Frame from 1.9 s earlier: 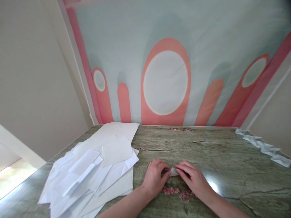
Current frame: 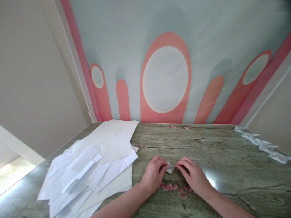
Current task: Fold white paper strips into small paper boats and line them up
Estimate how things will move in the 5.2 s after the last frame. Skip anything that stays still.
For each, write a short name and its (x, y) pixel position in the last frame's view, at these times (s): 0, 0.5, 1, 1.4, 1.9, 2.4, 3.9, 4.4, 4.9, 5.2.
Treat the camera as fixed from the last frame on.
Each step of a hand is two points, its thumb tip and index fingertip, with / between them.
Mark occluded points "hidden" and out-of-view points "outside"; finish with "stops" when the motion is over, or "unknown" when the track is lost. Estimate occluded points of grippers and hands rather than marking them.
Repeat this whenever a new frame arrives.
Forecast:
small white paper boat: (170, 168) (169, 167) (170, 162) (171, 161) (170, 163) (171, 164) outside outside outside outside
left hand: (166, 167)/(168, 169) (165, 165)/(168, 168) (162, 161)/(163, 163) (161, 160)/(162, 161) (163, 162)/(164, 162) (163, 163)/(165, 164) (165, 161)/(166, 162) stops
right hand: (179, 166)/(177, 169) (179, 165)/(178, 169) (182, 162)/(181, 166) (182, 161)/(181, 165) (181, 163)/(179, 165) (180, 163)/(178, 164) outside outside outside outside

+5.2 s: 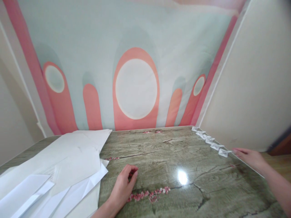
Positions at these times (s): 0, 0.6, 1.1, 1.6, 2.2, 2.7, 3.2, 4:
small white paper boat: (224, 153) (224, 152) (224, 153) (215, 149) stops
left hand: (137, 172)/(138, 172) (137, 172)/(138, 172) (137, 172)/(138, 172) (137, 173)/(138, 173) (135, 177)/(137, 173) (99, 178)/(98, 156) (90, 181)/(92, 162) unknown
right hand: (236, 152)/(235, 153) (231, 152)/(228, 150) (228, 148)/(226, 147) (235, 143)/(234, 145) (162, 166)/(158, 165) (153, 172)/(149, 171) stops

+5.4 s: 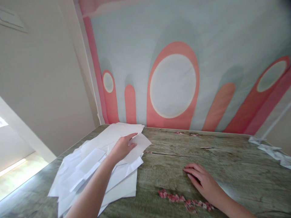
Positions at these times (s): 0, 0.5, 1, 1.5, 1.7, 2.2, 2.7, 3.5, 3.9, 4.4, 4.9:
small white paper sheet with writing: (138, 145) (173, 177) (179, 170) (179, 164) (180, 164) (179, 162) (177, 163) stops
left hand: (134, 144)/(137, 134) (173, 171)/(179, 157) (177, 175)/(178, 160) (175, 168)/(177, 173) (171, 162)/(170, 171) (172, 164)/(175, 157) (184, 187)/(181, 166) (183, 184)/(180, 165) (186, 194)/(183, 170) unknown
right hand: (190, 175)/(183, 172) (195, 177)/(183, 168) (195, 178)/(186, 175) (193, 173)/(190, 174) (193, 166)/(192, 171) (191, 163)/(193, 169) (192, 164)/(193, 169) (188, 165)/(186, 163) stops

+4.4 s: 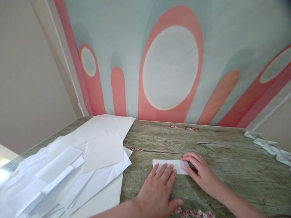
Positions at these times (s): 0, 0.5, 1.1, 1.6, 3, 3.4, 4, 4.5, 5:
right hand: (186, 166)/(182, 163) (185, 166)/(183, 162) (186, 166)/(184, 161) (182, 176)/(174, 169) (182, 174)/(175, 168) (182, 174)/(175, 168) (182, 175)/(175, 168) (181, 177)/(173, 170) (178, 184)/(173, 171)

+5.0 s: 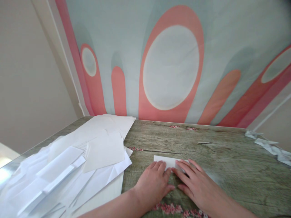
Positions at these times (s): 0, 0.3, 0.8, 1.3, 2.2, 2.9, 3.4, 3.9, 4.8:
small white paper sheet with writing: (171, 163) (171, 163) (172, 165) (173, 165) (172, 164) (171, 164) (171, 164) (172, 162) (179, 163)
left hand: (174, 188)/(172, 169) (175, 190)/(171, 170) (175, 190)/(170, 170) (176, 192)/(170, 170) (176, 189)/(170, 171) (163, 182)/(158, 175) (162, 181)/(158, 175) (162, 179)/(159, 173) (166, 178)/(169, 168)
right hand: (178, 183)/(173, 171) (178, 186)/(173, 171) (179, 189)/(177, 174) (193, 182)/(191, 176) (188, 182)/(176, 172) (197, 181)/(185, 173) (199, 179)/(192, 180) (184, 171)/(180, 160) (184, 170)/(181, 158)

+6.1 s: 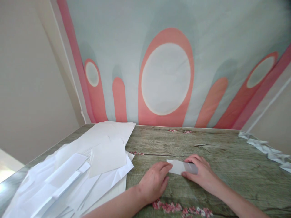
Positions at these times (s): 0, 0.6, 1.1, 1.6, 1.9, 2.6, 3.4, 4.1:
small white paper sheet with writing: (182, 168) (181, 171) (183, 165) (178, 178) (177, 174) (174, 164) stops
left hand: (167, 180)/(174, 168) (169, 182)/(179, 170) (165, 173)/(165, 151) (163, 176)/(177, 172) (164, 174)/(172, 175) (165, 173)/(173, 172) (165, 169)/(163, 150) unknown
right hand: (185, 172)/(186, 164) (185, 173)/(181, 165) (191, 168)/(185, 164) (186, 176)/(178, 174) (188, 173)/(180, 172) (187, 171)/(180, 171) (183, 165)/(188, 173) (183, 165)/(188, 173)

